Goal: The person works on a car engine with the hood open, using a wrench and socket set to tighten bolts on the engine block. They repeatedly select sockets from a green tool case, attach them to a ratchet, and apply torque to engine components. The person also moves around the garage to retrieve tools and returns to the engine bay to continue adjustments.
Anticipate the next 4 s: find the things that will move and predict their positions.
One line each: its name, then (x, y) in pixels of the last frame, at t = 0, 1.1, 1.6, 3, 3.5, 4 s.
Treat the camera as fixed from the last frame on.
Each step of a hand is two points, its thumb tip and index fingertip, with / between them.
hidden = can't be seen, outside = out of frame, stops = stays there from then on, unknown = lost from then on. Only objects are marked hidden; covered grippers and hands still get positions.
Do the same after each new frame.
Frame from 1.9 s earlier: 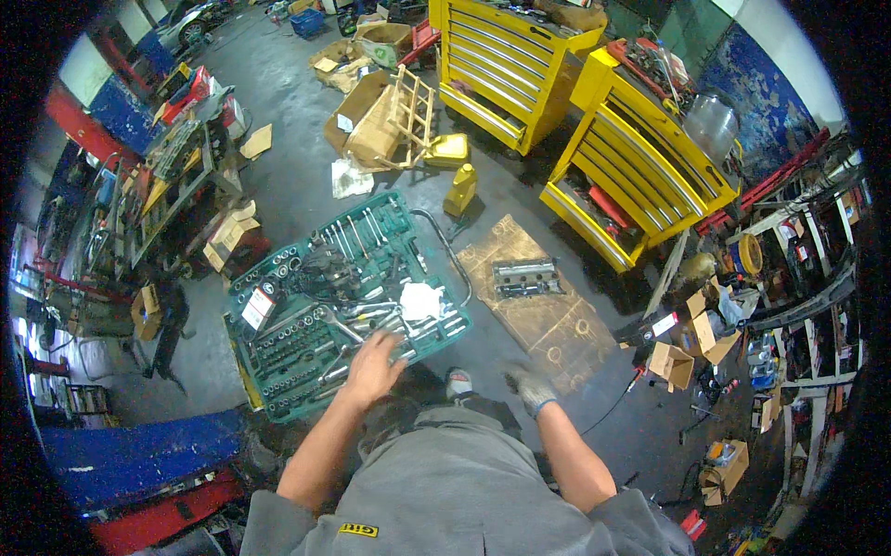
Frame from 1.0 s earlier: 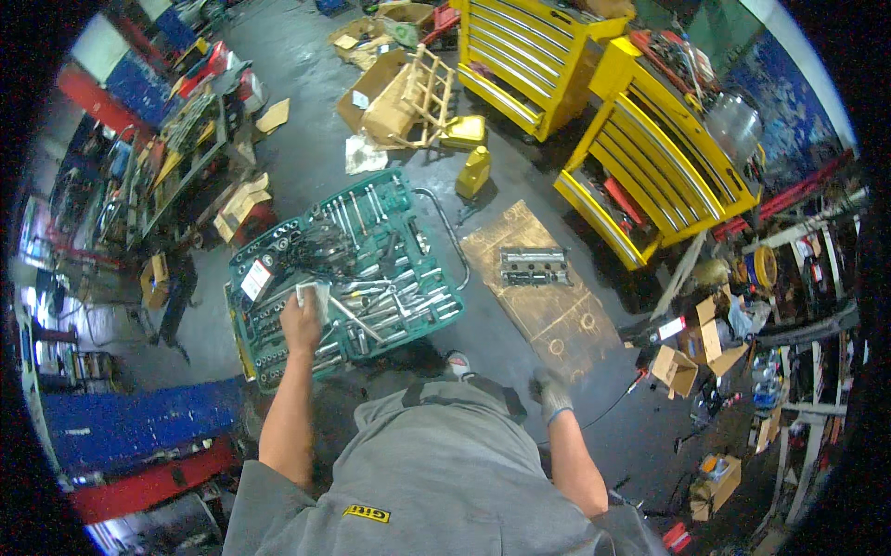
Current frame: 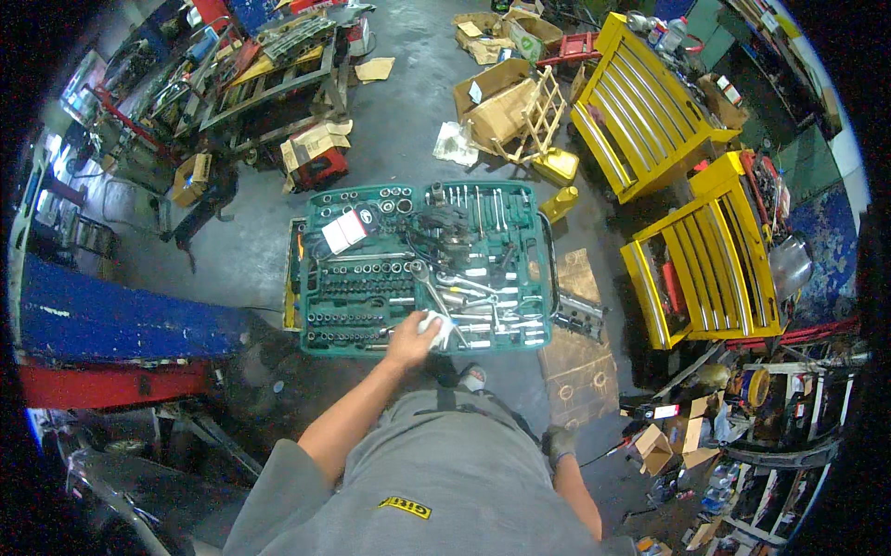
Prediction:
crumpled white rag: (436, 328) (472, 282) stops
green socket set case: (422, 268) (422, 268) (422, 268) (406, 266) (401, 263) (418, 266)
left hand: (439, 320)/(423, 315) (370, 347)/(368, 336) (316, 297)/(315, 297) (325, 337)/(320, 332) (302, 326)/(303, 322) (311, 320)/(313, 317)
right hand: (546, 426)/(543, 434) (506, 411)/(504, 419) (524, 428)/(525, 433) (353, 322)/(362, 309) (313, 293)/(321, 296) (316, 296)/(321, 297)

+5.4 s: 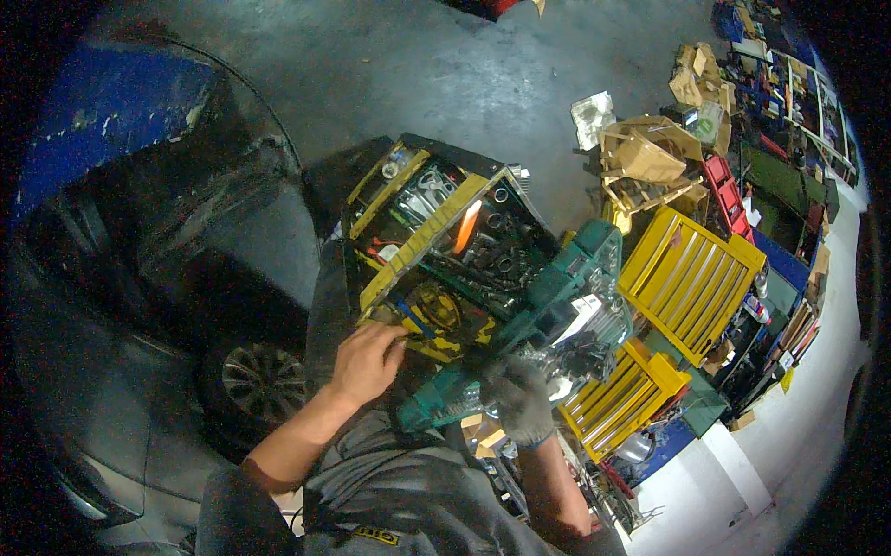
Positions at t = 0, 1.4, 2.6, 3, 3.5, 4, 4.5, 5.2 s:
green socket set case: (536, 334) (533, 329) (526, 318) (524, 310) (523, 308) (527, 311) (540, 307) (540, 307)
left hand: (402, 344)/(401, 333) (451, 298)/(441, 261) (319, 320)/(315, 305) (311, 326)/(305, 313) (302, 325)/(297, 315) (262, 312)/(257, 304) (285, 346)/(280, 331) (361, 385)/(364, 362)
right hand: (492, 376)/(490, 383) (476, 364)/(467, 365) (465, 338)/(454, 336) (459, 315)/(451, 310) (481, 343)/(472, 329) (476, 412)/(464, 395) (448, 444)/(441, 437) (403, 443)/(398, 434)

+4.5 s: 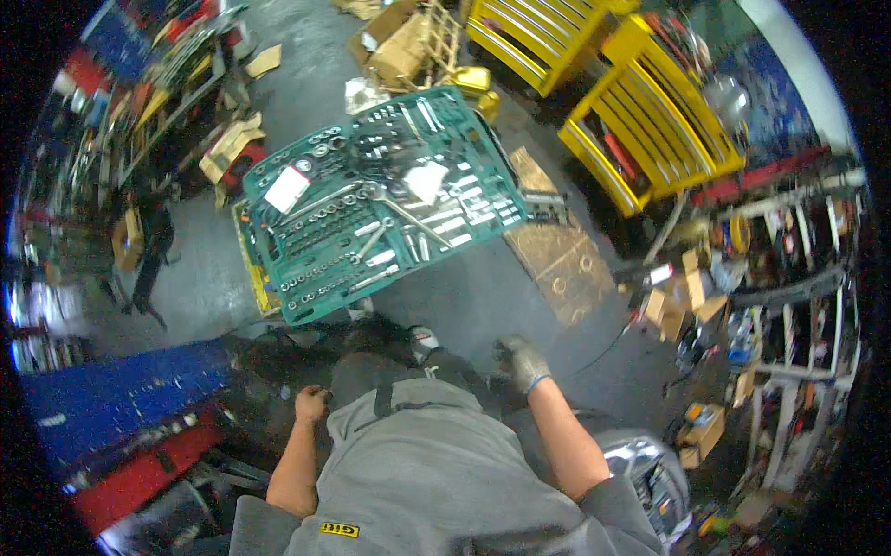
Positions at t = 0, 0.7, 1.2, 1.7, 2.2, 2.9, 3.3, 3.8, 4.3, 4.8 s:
left hand: (322, 392)/(318, 388) (324, 353)/(318, 340) (276, 399)/(271, 390) (278, 379)/(278, 376) (333, 328)/(331, 328) (461, 307)/(455, 296) (504, 252)/(497, 247) (507, 215)/(500, 212) (553, 176)/(543, 178) (542, 158)/(534, 156)
right hand: (501, 338)/(495, 340) (503, 386)/(495, 384) (476, 408)/(468, 409) (467, 435)/(458, 432) (512, 438)/(503, 433) (557, 401)/(556, 398) (611, 353)/(604, 354) (624, 265)/(617, 268) (653, 218)/(648, 223) (642, 228)/(638, 234)

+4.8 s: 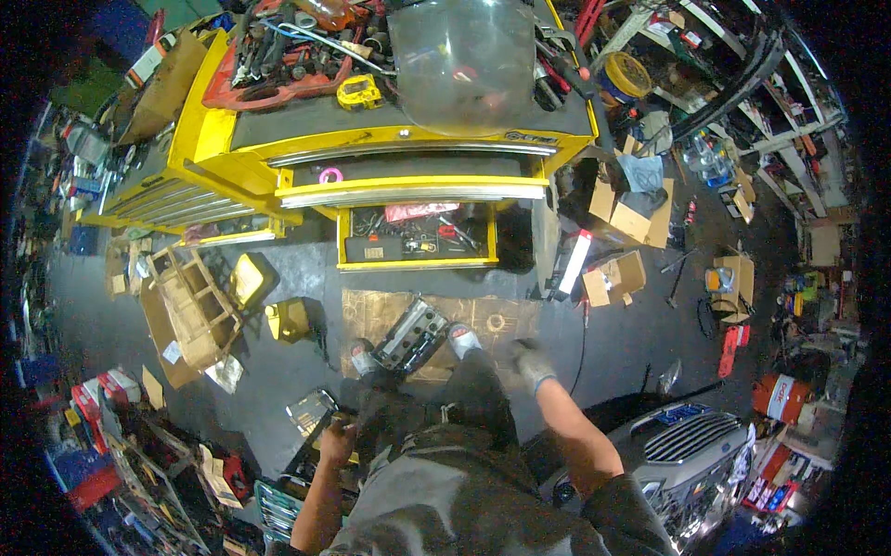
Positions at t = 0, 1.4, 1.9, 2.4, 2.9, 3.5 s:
deep yellow drawer of tools: (418, 243) (418, 243) (418, 243) (417, 251) (419, 267) (428, 287)
left hand: (351, 429)/(346, 421) (357, 417)/(354, 414) (385, 412)/(378, 411) (387, 421)/(374, 422) stops
right hand: (505, 346)/(508, 343) (449, 295)/(452, 294) (431, 303)/(439, 297) (413, 286)/(429, 260) (416, 301)/(425, 280) (475, 293)/(477, 295)

